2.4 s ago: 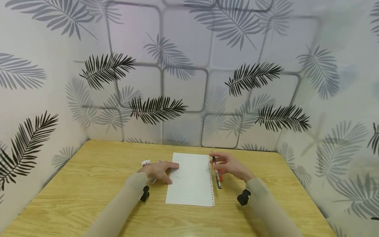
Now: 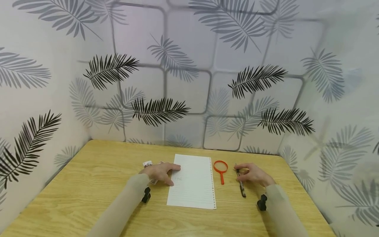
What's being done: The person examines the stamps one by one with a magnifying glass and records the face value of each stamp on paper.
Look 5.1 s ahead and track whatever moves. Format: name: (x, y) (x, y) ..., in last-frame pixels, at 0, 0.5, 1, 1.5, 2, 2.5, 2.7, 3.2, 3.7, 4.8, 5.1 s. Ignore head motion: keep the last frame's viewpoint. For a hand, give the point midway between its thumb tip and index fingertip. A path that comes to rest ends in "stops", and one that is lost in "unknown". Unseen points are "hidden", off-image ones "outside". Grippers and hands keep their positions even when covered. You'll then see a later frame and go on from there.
orange magnifying glass: (221, 170) (221, 170) (221, 170) (221, 170) (222, 170) (221, 170) (221, 170) (222, 166) (213, 161) (192, 164) (187, 164)
left hand: (180, 171) (180, 172) (177, 161) (168, 158) (164, 156) (162, 157) (163, 158) (165, 160) stops
right hand: (233, 168) (233, 168) (226, 166) (221, 171) (219, 172) (220, 174) (221, 173) (219, 169) (213, 166) (196, 167) (192, 167)

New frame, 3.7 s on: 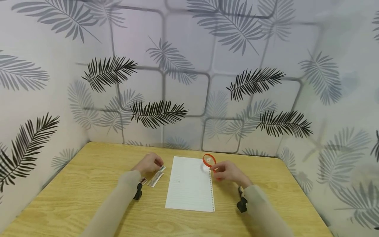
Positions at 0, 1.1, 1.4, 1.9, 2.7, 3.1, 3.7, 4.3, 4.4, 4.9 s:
orange magnifying glass: (211, 164) (190, 167) (185, 167) (179, 169) (174, 169) (171, 171) (171, 170) (172, 170) (172, 170) (175, 171)
right hand: (212, 168) (195, 169) (191, 169) (186, 171) (182, 171) (181, 171) (181, 171) (181, 172) stops

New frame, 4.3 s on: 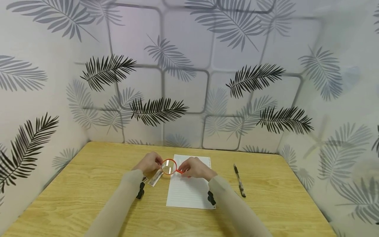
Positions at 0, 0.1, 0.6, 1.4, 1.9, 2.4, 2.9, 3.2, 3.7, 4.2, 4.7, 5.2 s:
orange magnifying glass: (172, 169) (173, 169) (176, 169) (194, 162) (205, 165) (216, 167) (221, 168) stops
left hand: (165, 162) (165, 162) (164, 162) (169, 159) (176, 162) (182, 167) (182, 171) (182, 172) (183, 176) stops
right hand: (182, 169) (182, 169) (185, 170) (195, 168) (203, 170) (213, 170) (216, 171) (217, 172) (218, 169) (229, 168) (231, 171) (232, 171)

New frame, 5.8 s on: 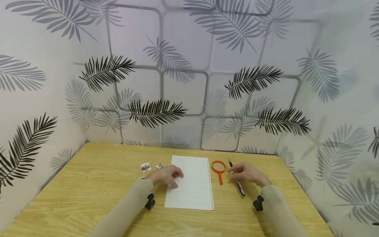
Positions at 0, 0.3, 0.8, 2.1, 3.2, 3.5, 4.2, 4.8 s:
black pen: (236, 178) (231, 177) (221, 175) (213, 165) (207, 168) (202, 170) stops
right hand: (227, 169) (223, 168) (215, 166) (204, 162) (195, 168) (191, 171) stops

